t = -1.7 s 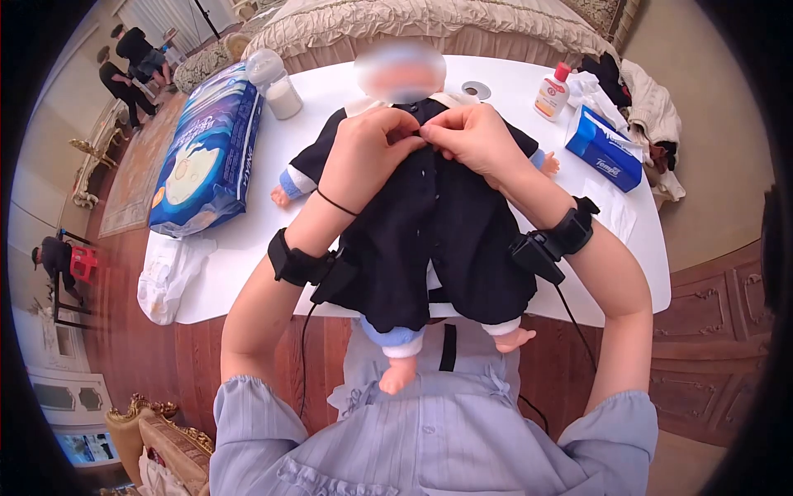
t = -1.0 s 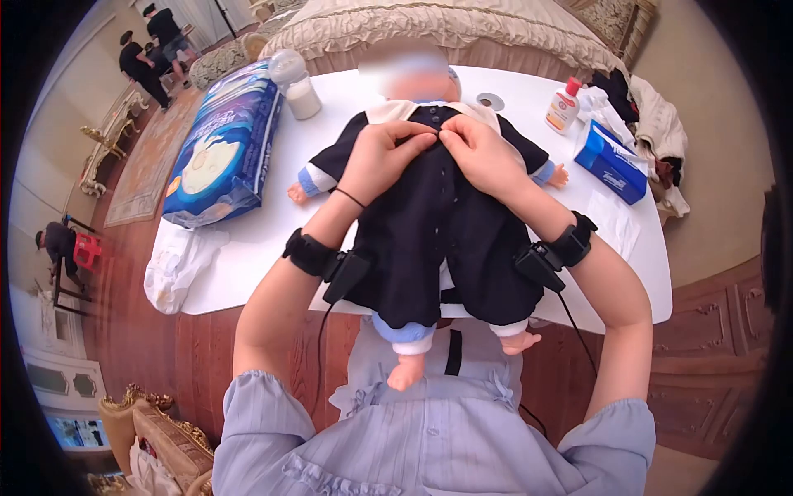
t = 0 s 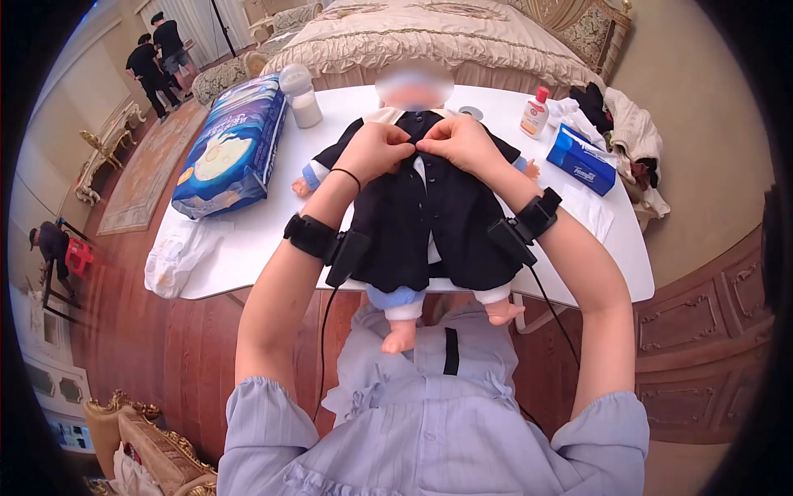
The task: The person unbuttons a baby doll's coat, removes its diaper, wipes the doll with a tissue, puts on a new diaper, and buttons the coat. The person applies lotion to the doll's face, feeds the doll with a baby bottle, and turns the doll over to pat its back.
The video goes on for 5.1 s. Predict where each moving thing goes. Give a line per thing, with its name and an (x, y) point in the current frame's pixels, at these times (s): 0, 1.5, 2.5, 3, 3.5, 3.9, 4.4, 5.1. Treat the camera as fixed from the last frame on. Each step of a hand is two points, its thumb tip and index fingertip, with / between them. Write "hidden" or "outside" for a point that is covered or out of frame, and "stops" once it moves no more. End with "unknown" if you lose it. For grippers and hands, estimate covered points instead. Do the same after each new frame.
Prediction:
black doll coat with cream collar: (425, 196) (427, 194) (430, 201) (430, 200) (429, 200) (428, 196) (430, 186) (418, 174)
left hand: (413, 149)/(409, 151) (416, 139)/(416, 141) (416, 148)/(420, 144) (422, 151)/(424, 141) (422, 151)/(423, 139) (423, 150)/(422, 143) (438, 170)/(418, 162) (418, 169)/(410, 167)
right hand: (418, 144)/(426, 146) (426, 140)/(431, 147) (426, 145)/(428, 150) (431, 142)/(429, 149) (430, 143)/(426, 151) (432, 143)/(428, 149) (448, 150)/(441, 151) (435, 176)/(440, 173)

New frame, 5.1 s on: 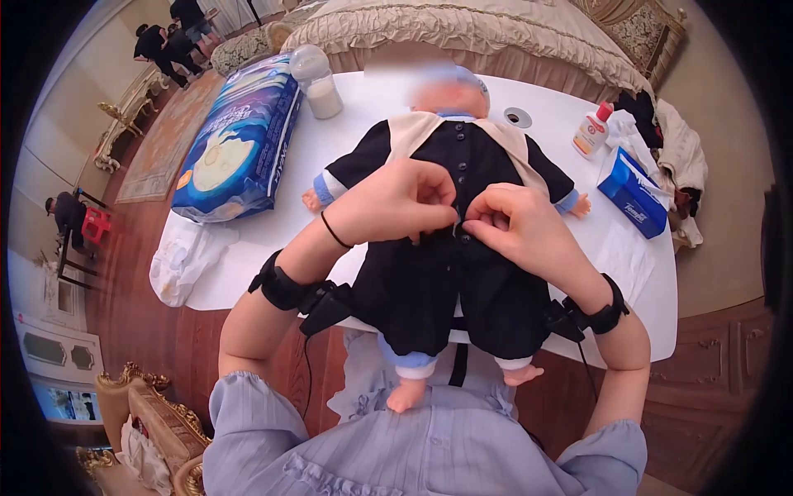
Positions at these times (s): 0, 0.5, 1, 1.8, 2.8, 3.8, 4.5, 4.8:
black doll coat with cream collar: (454, 223) (456, 230) (462, 234) (465, 235) (468, 237) (465, 239) stops
left hand: (453, 218)/(443, 213) (447, 199)/(444, 204) (456, 211)/(452, 213) (464, 217)/(466, 221) (470, 226)/(473, 204) (476, 247)/(458, 234) (450, 236)/(441, 238) (450, 238)/(445, 234)
right hand: (474, 228)/(481, 221) (471, 225)/(480, 220) (474, 225)/(478, 224) (476, 220)/(481, 224) (477, 212)/(474, 220) (483, 214)/(476, 212) (471, 246)/(478, 234) (475, 244)/(478, 242)

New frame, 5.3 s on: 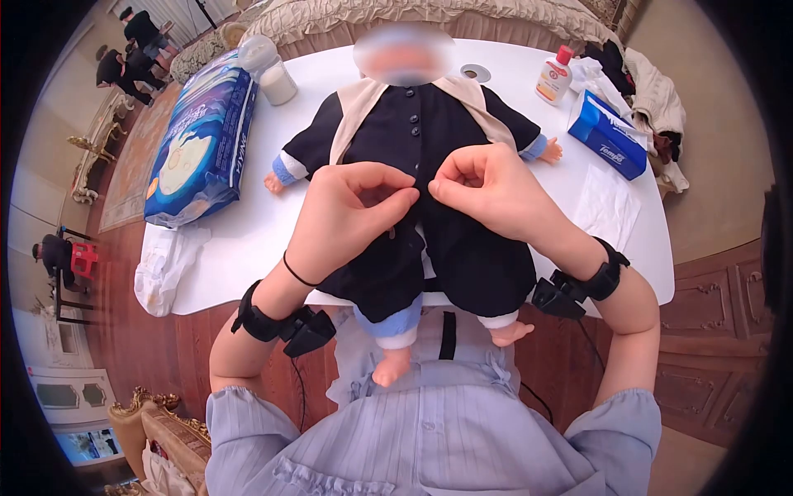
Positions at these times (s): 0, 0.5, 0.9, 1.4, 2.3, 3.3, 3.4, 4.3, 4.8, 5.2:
left hand: (413, 198)/(409, 192) (415, 190)/(420, 184) (421, 205)/(418, 187) (426, 203)/(426, 182) (420, 194)/(426, 180) (421, 198)/(422, 179) (417, 200)/(419, 180) (414, 202)/(417, 186) (432, 247)/(408, 230) (391, 219)/(386, 213)
right hand: (436, 187)/(444, 197) (433, 184)/(441, 197) (432, 189)/(440, 194) (442, 193)/(444, 190) (444, 192)/(445, 188) (440, 188)/(445, 182) (437, 188)/(443, 182) (434, 201)/(440, 194) (445, 213)/(457, 214) (464, 216)/(465, 211)

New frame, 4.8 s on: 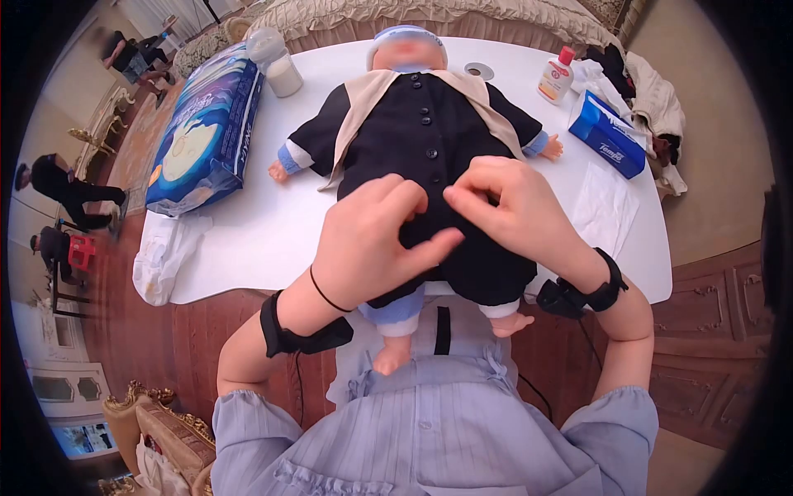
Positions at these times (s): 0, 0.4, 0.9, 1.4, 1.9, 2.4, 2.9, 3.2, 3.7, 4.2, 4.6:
left hand: (438, 232)/(415, 214) (399, 203)/(394, 197) (395, 212)/(396, 212) (414, 228)/(410, 223) (414, 229)/(410, 223) (417, 239)/(415, 226) (417, 238)/(418, 228) (423, 239)/(422, 225) (424, 237)/(424, 221) (424, 240)/(426, 220) (425, 239)/(419, 219)
right hand: (451, 199)/(462, 201) (471, 201)/(471, 196) (438, 237)/(448, 232) (453, 243)/(456, 221) (441, 233)/(446, 237) (438, 232)/(447, 239) (438, 230)/(447, 238) (438, 227)/(442, 235) (441, 230)/(438, 233) stops

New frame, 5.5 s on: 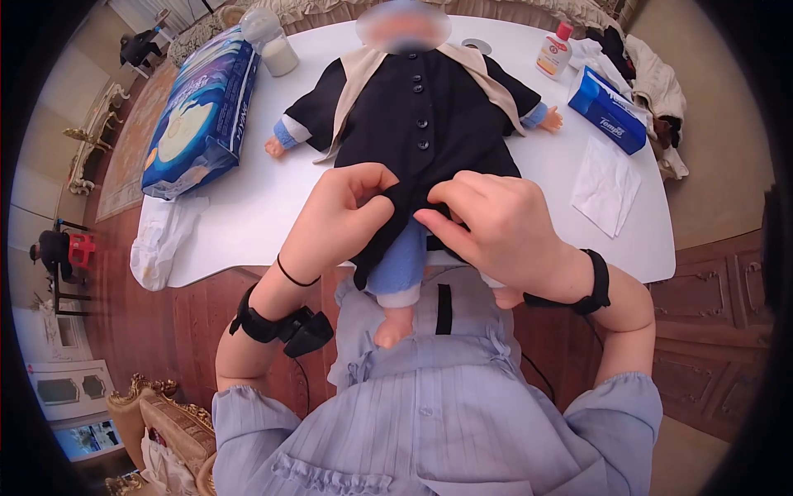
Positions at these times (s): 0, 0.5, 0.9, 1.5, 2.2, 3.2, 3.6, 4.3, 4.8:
black doll coat with cream collar: (421, 159) (420, 160) (421, 161) (421, 161) (424, 162) (425, 164) (425, 163) (425, 151) (424, 140)
left hand: (385, 207)/(395, 205) (398, 219)/(398, 219) (396, 220)/(397, 215) (392, 226)/(388, 219) (404, 232)/(411, 220) (426, 224)/(426, 202) (423, 228)/(420, 201) (423, 231)/(422, 221) (335, 132)/(333, 117)
right hand: (434, 220)/(442, 205) (432, 218)/(438, 210) (434, 218)/(443, 206) (436, 220)/(443, 225) (436, 214)/(446, 224) (436, 215)/(433, 222) (441, 213)/(438, 220) (445, 220)/(447, 223) (492, 91)/(498, 79)

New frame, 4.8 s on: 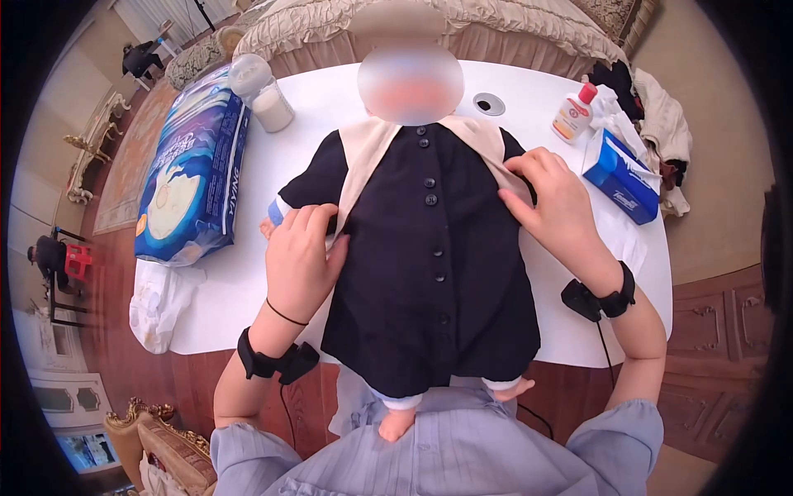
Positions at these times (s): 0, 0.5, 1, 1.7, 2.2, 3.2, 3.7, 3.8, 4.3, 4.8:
lotion bottle with red cap: (574, 115) (574, 115) (574, 115) (574, 115) (574, 115) (574, 115) (574, 115) (573, 115) (572, 95) (516, 301)
left hand: (337, 234)/(333, 220) (364, 277)/(342, 271) (408, 290)/(409, 254) (422, 257)/(420, 182) (435, 287)/(423, 203) (415, 294)/(421, 220) (464, 314)/(476, 230) (465, 316)/(481, 239) (461, 314)/(478, 240) (468, 279)/(492, 228)
right hand: (512, 191)/(519, 175) (516, 175)/(541, 177) (507, 215)/(510, 203) (492, 324)/(477, 309) (450, 334)/(447, 242) (472, 293)/(462, 251) (582, 125)/(610, 110) (569, 121)/(599, 107) (558, 107)/(566, 105) (526, 331)/(507, 274)

